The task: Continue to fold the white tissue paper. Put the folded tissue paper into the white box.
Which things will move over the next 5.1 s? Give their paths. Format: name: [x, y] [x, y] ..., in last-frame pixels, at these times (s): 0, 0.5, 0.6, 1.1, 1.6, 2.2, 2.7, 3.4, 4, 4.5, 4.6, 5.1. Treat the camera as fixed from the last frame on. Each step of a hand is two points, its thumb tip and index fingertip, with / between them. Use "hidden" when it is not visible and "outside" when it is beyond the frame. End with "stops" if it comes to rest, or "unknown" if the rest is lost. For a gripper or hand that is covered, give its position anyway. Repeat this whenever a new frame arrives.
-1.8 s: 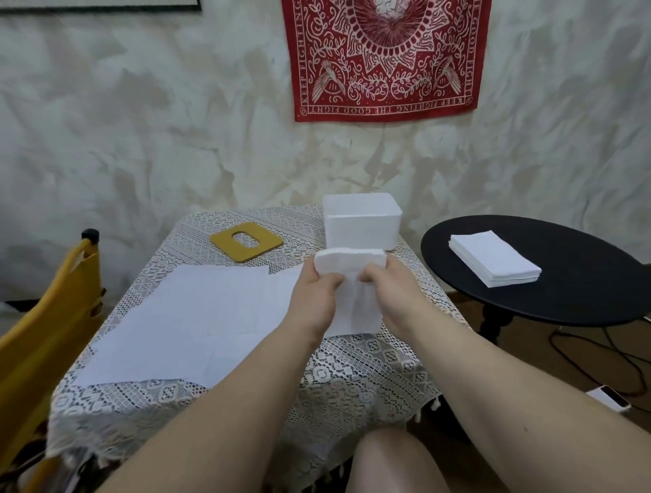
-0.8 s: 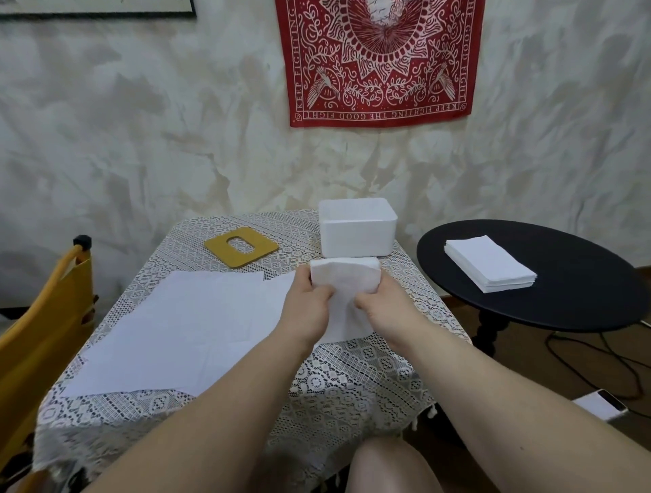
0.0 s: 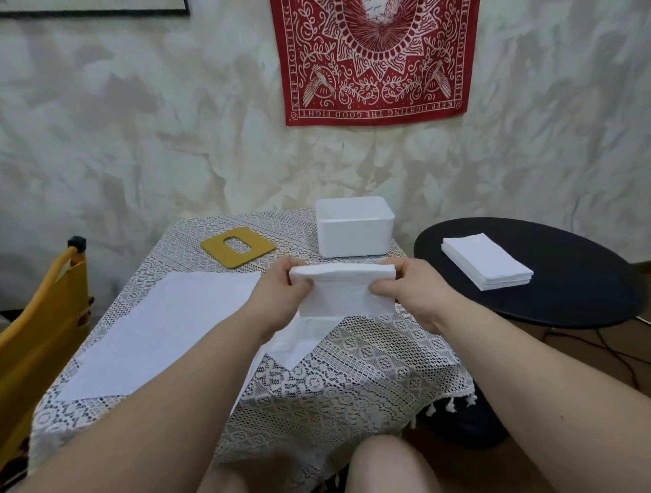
stack of folded white tissues: [343, 290] [342, 300] [341, 294] [388, 231] [386, 172] [349, 226] [352, 224] [349, 217] stops
white plastic box: [354, 227] [354, 227] [354, 227] [340, 213] [355, 225] [354, 222] [356, 221] [354, 227] stops
white tissue sheet: hidden hidden hidden hidden hidden hidden hidden hidden [254, 322] [252, 323] [250, 303] [238, 289]
left hand: [307, 278]/[311, 270] [312, 285]/[309, 278] [311, 278]/[309, 271] [316, 202]/[310, 198] [315, 231]/[321, 228] [316, 242]/[324, 243] [316, 233]/[323, 234] [300, 250]/[297, 242] [250, 341]/[242, 317] [241, 328]/[245, 323] [242, 304]/[247, 304] [233, 260]/[238, 269]
right hand: [371, 293]/[367, 278] [376, 297]/[369, 286] [373, 290]/[368, 281] [415, 229]/[410, 224] [410, 180]/[407, 175] [383, 219]/[378, 219] [344, 250]/[346, 231] [316, 275]/[319, 242] [284, 337]/[291, 329] [295, 298]/[295, 300] [298, 271]/[305, 274] [308, 247]/[315, 222]

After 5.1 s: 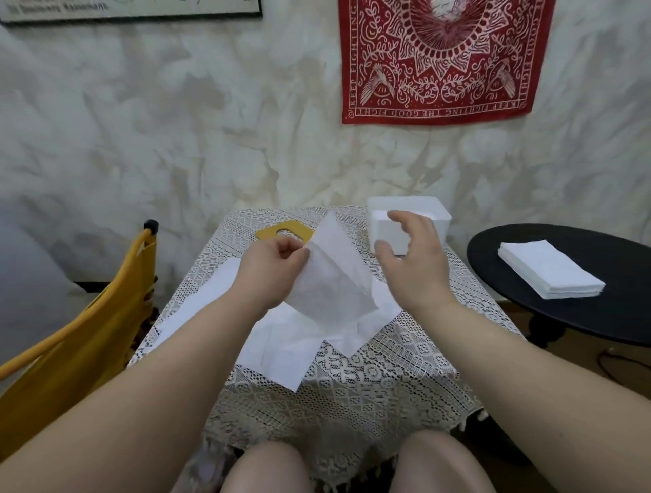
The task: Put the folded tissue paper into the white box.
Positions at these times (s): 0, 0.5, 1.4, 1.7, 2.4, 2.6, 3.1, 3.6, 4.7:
white tissue sheet: [331, 272] [339, 286] [406, 285] [447, 267] [449, 314] stops
left hand: [305, 249]/[310, 257] [325, 245]/[331, 249] [367, 255]/[368, 256] [398, 254]/[399, 254] [402, 321]/[399, 315] [374, 337]/[363, 308] [350, 351]/[343, 336] [348, 342]/[348, 344] [270, 311]/[258, 304]
right hand: [377, 240]/[384, 217] [340, 259]/[343, 241] [439, 270]/[437, 267] [487, 253]/[479, 255] [478, 329]/[484, 342] [434, 316]/[426, 307] [368, 338]/[364, 323] [370, 337]/[367, 327] [302, 308]/[301, 302]

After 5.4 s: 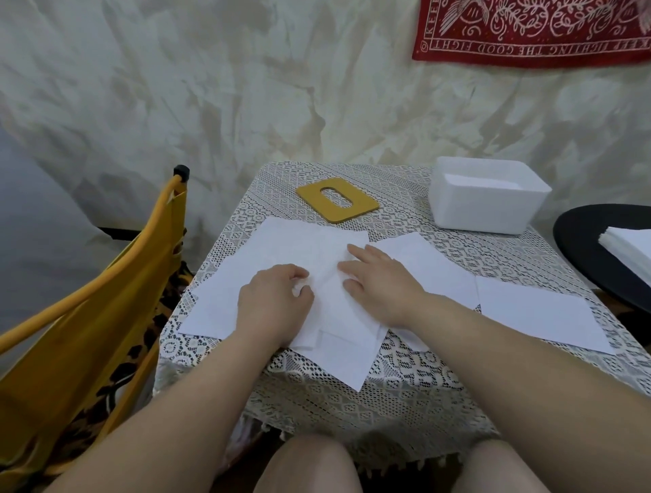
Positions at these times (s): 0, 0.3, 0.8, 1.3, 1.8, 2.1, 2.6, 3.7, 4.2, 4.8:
white tissue sheet: [331, 295] [336, 298] [343, 289] [378, 230] [412, 261] [465, 269] [559, 275] [549, 312] [550, 314] [539, 313]
left hand: [306, 281]/[305, 267] [304, 293]/[313, 271] [318, 275]/[322, 278] [339, 200]/[345, 216] [384, 198]/[389, 180] [432, 211]/[444, 215] [497, 235]/[499, 237] [497, 322]/[496, 320] [501, 325]/[495, 326] [492, 312]/[503, 295]
right hand: [343, 280]/[338, 261] [348, 331]/[352, 266] [351, 340]/[348, 267] [430, 192]/[446, 170] [412, 229]/[408, 233] [474, 238]/[470, 240] [616, 254]/[609, 255] [599, 347]/[590, 341] [602, 350]/[590, 345] [541, 337]/[549, 296]

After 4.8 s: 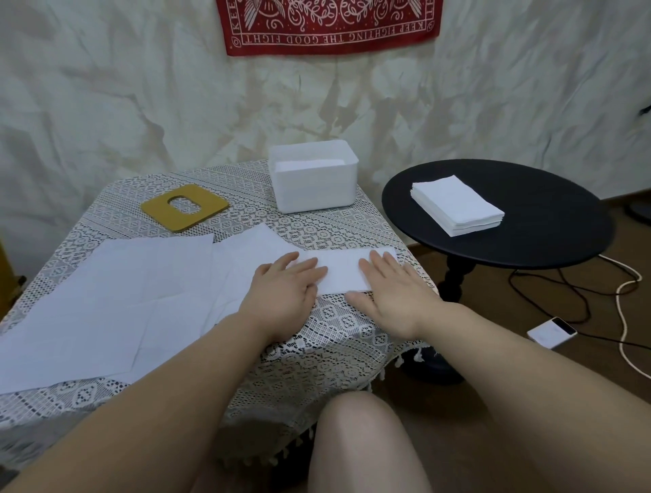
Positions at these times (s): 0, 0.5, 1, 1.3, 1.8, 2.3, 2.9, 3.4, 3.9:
white tissue sheet: hidden hidden [170, 268] [166, 272] [154, 247] [208, 273] [253, 270] [341, 249] [354, 268]
left hand: [314, 281]/[327, 262] [306, 278]/[310, 247] [157, 296]/[137, 269] [134, 290]/[135, 279] [111, 244]/[122, 239] [168, 218]/[171, 190] [214, 217]/[216, 217] [290, 230]/[292, 231] [310, 283]/[314, 282]
right hand: [348, 291]/[361, 254] [338, 288]/[349, 249] [214, 299]/[218, 260] [198, 299]/[201, 273] [188, 283]/[183, 278] [202, 241]/[207, 207] [268, 240]/[268, 238] [389, 220]/[383, 223] [404, 280]/[401, 285]

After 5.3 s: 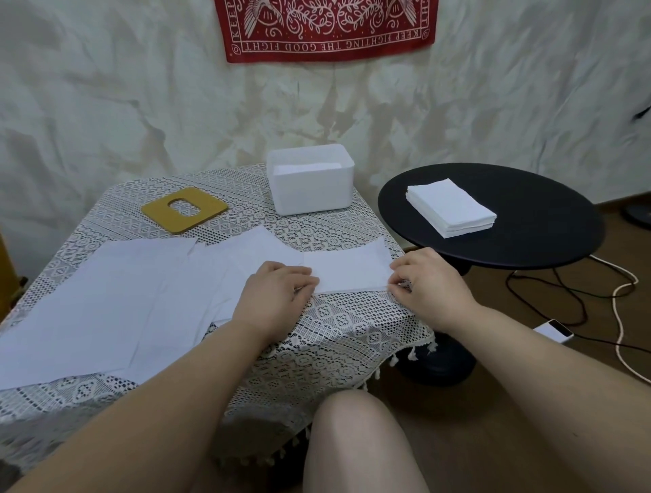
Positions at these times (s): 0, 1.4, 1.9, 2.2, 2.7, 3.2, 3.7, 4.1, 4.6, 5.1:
white tissue sheet: [348, 268] [337, 271] [322, 277] stops
white tissue sheet: hidden hidden [187, 295] [176, 304] [163, 253] [211, 257] [254, 275] [252, 266] [266, 268] [322, 259]
left hand: [312, 280]/[320, 275] [314, 282]/[321, 260] [182, 304]/[147, 265] [135, 312]/[128, 312] [144, 229]/[146, 237] [164, 213]/[187, 194] [226, 268]/[227, 250] [225, 252]/[228, 253] [217, 244]/[226, 243] [272, 236]/[277, 237]
right hand: [389, 281]/[389, 284] [335, 299]/[353, 258] [213, 305]/[227, 258] [197, 318]/[208, 278] [204, 264]/[212, 218] [255, 245]/[252, 206] [276, 231]/[263, 196] [269, 247]/[267, 232] [300, 233]/[292, 242] [367, 228]/[359, 234]

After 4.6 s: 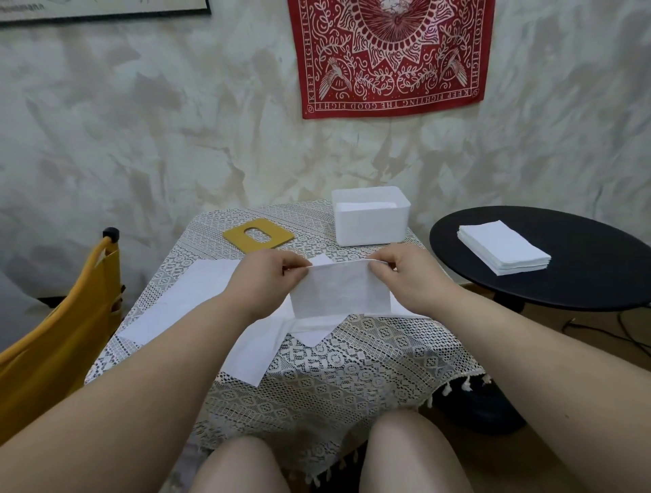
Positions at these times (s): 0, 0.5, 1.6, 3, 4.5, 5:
white tissue sheet: [340, 289] [387, 284] [408, 297] stops
left hand: [304, 266]/[309, 265] [345, 262]/[348, 263] [378, 308]/[363, 307] [376, 305]/[377, 303] [371, 319]/[361, 291] [299, 312]/[292, 299]
right hand: [371, 261]/[362, 268] [428, 260]/[420, 265] [434, 319]/[440, 300] [443, 313]/[447, 318] [408, 325]/[424, 289] [331, 318]/[329, 311]

